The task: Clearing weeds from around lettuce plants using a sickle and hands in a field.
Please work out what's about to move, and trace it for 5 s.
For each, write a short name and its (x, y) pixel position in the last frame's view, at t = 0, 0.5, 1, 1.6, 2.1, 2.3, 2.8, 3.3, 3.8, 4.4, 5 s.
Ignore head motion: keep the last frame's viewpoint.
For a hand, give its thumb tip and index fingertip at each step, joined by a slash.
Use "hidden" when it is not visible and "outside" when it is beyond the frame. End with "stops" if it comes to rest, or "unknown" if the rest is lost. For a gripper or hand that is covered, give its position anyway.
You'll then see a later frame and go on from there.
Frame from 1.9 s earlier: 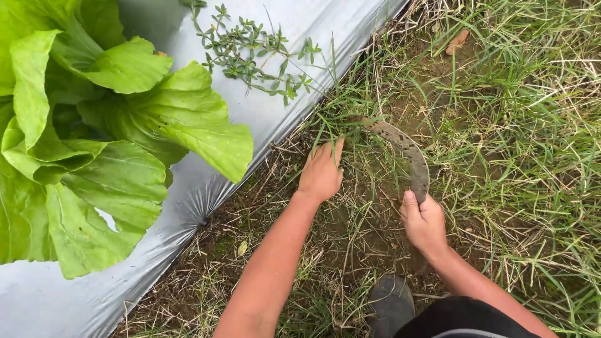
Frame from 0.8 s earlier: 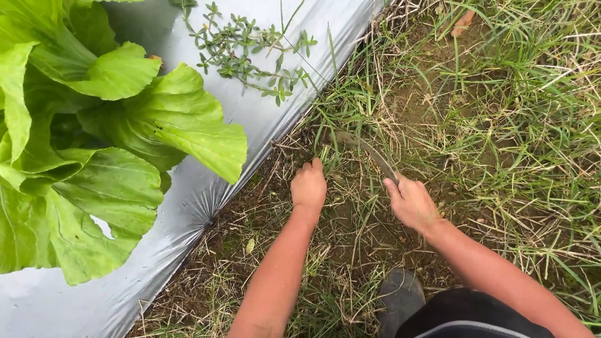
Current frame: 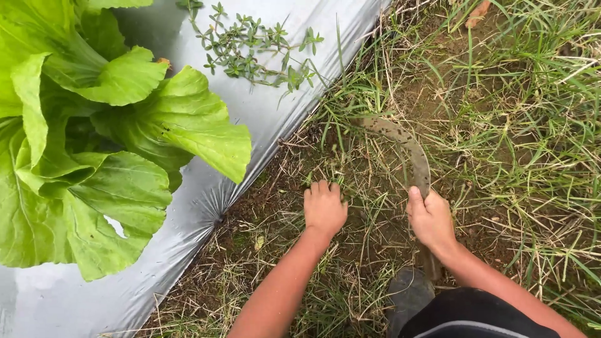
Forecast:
curved sickle with wooden handle: (421, 174) (419, 179) (410, 185) (418, 178) (400, 181) (414, 177) (393, 181) (402, 179) (387, 184) (399, 187) (408, 184)
clump of loose grass weeds: (331, 180) (326, 171) (328, 170) (332, 159) (326, 168) (326, 173) (327, 175) (324, 170) (322, 171) (329, 176) (330, 171)
left hand: (342, 200)/(332, 192) (328, 181)/(323, 182) (328, 184)/(324, 183) (330, 165)/(326, 160) (327, 175)/(318, 173) (329, 184)/(324, 181) (329, 192)/(325, 181) (325, 182)/(314, 173) (320, 180)/(314, 175) (328, 189)/(324, 183) (327, 181)/(320, 171)
right hand: (411, 189)/(407, 217) (417, 191)/(415, 214) (412, 198)/(414, 225) (410, 192)/(409, 223) (400, 200)/(408, 224) (409, 193)/(412, 216) (397, 195)/(404, 214) (403, 195)/(407, 215) (391, 199)/(395, 217) (405, 206)/(409, 227) (411, 203)/(417, 224)

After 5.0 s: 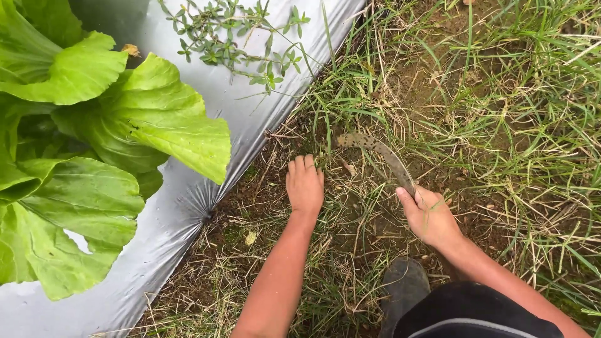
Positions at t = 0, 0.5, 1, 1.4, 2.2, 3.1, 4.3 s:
curved sickle with wooden handle: (401, 174) (426, 165) (446, 163) (442, 169) (420, 200) (450, 190) (463, 197)
clump of loose grass weeds: (319, 161) (342, 174) (350, 211) (337, 231) (344, 253) (344, 253) hidden
left hand: (318, 171)/(311, 160) (349, 181)/(339, 158) (354, 228)/(356, 195) (341, 284)/(362, 256) (343, 190)/(332, 186) (348, 231)/(344, 221) (387, 149)/(384, 148)
right hand: (404, 193)/(410, 215) (423, 181)/(425, 208) (436, 180)/(431, 206) (431, 188)/(433, 208) (423, 218)/(411, 231) (438, 210)/(428, 228) (451, 215)/(441, 233)

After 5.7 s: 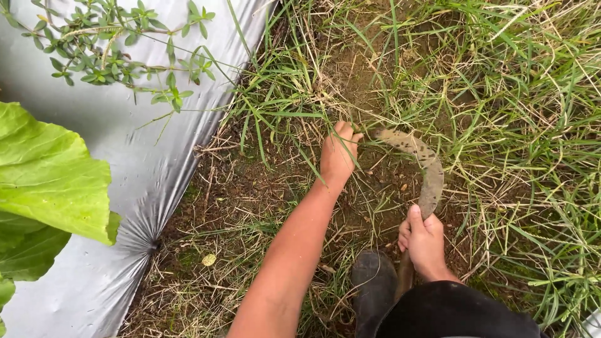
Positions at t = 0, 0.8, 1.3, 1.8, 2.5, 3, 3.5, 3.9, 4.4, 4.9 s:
curved sickle with wooden handle: (433, 184) (429, 182) (460, 187) (448, 180) (463, 162) (428, 125) (443, 67) (463, 47) (423, 55) (387, 68)
small tuft of green grass: (360, 130) (359, 128) (391, 123) (374, 124) (373, 121) (337, 139) (359, 112) (385, 56) (356, 89) (332, 83)
left hand: (360, 133)/(358, 132) (356, 127)/(354, 129) (387, 128)/(385, 126) (372, 128)/(368, 133) (368, 128)/(355, 135) (332, 152)/(326, 151) (326, 134)/(333, 138) (335, 80)/(348, 83) (323, 104)/(325, 108) (290, 105)/(308, 87)
right hand: (419, 205)/(408, 228) (420, 200)/(411, 229) (436, 208)/(428, 234) (427, 203)/(424, 224) (449, 189)/(449, 205) (454, 172)/(439, 153) (468, 109)/(443, 71) (461, 84)/(460, 90) (439, 85)/(422, 82) (396, 91)/(400, 101)

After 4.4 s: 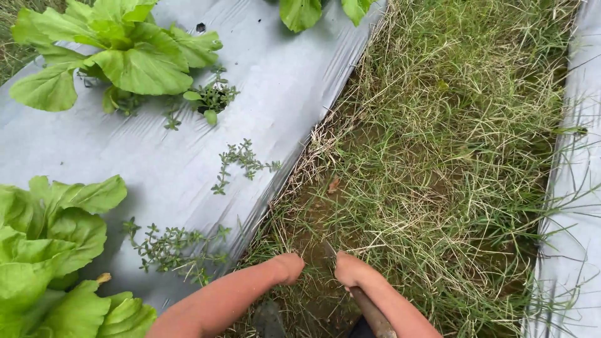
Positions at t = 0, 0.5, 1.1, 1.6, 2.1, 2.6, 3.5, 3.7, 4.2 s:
curved sickle with wooden handle: (335, 254) (322, 255) (324, 261) (338, 293) (361, 323) (372, 322) (351, 303) (343, 301) (344, 298)
small tuft of green grass: (306, 267) (289, 271) (293, 310) (311, 320) (316, 326) (315, 304) hidden hidden hidden
left hand: (287, 276)/(289, 278) (266, 285)/(277, 272) (285, 326)/(284, 319) outside (314, 334)/(307, 329) (315, 312)/(306, 318) (282, 268)/(281, 263) (282, 270)/(281, 263) (283, 274)/(280, 263)
right hand: (343, 272)/(338, 266) (328, 269)/(332, 274) (326, 272)/(329, 273) (340, 315)/(345, 302) outside outside (343, 321)/(342, 326) (336, 322)/(338, 325) (336, 326)/(334, 332)

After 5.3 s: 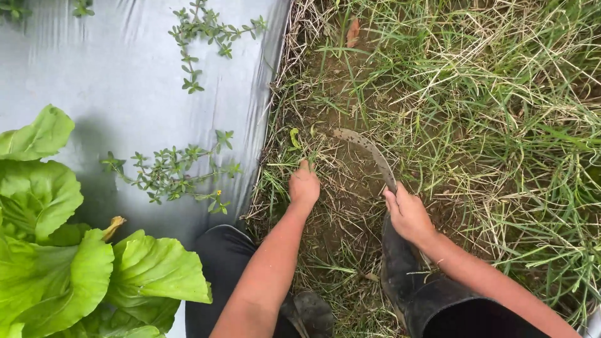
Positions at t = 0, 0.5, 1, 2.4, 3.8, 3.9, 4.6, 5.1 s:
curved sickle with wooden handle: (386, 172) (398, 174) (394, 177) (380, 166) (390, 151) (373, 167) (387, 158) (373, 172)
left hand: (313, 168)/(310, 172) (320, 160)/(320, 138) (315, 166)/(313, 157) (310, 167)/(306, 169) (307, 176)/(306, 174) (307, 176)/(306, 175) (306, 178)/(306, 179) (319, 198)/(317, 199)
right hand: (388, 194)/(388, 199) (399, 197)/(399, 204) (397, 198)/(396, 203) (382, 187)/(383, 191) (381, 173)/(379, 188) (378, 180)/(377, 193) (382, 177)/(381, 189) (383, 194)/(389, 206)

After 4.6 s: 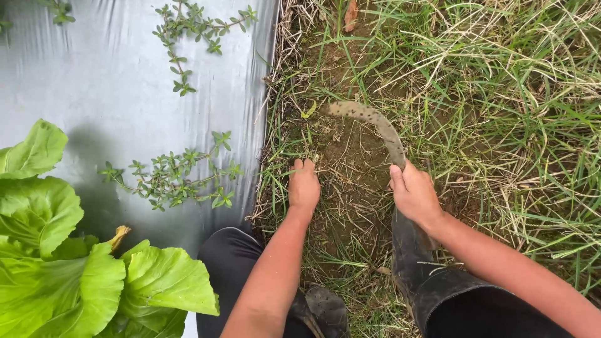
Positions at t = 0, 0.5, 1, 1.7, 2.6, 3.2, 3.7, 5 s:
curved sickle with wooden handle: (395, 148) (380, 164) (396, 158) (374, 170) (395, 165) (399, 165) (401, 160) (362, 170)
left hand: (311, 173)/(311, 173) (325, 192)/(323, 193) (323, 169)/(311, 168) (318, 183)/(318, 184) (358, 200)/(352, 196) (316, 172)/(318, 172) (326, 149)/(319, 138) (300, 183)/(300, 184)
right hand: (390, 170)/(389, 182) (392, 188)/(398, 200) (402, 183)/(401, 190) (388, 188)/(385, 191) (403, 188)/(405, 195) (404, 187)/(406, 194) (405, 182)/(408, 190) (372, 188)/(377, 197)

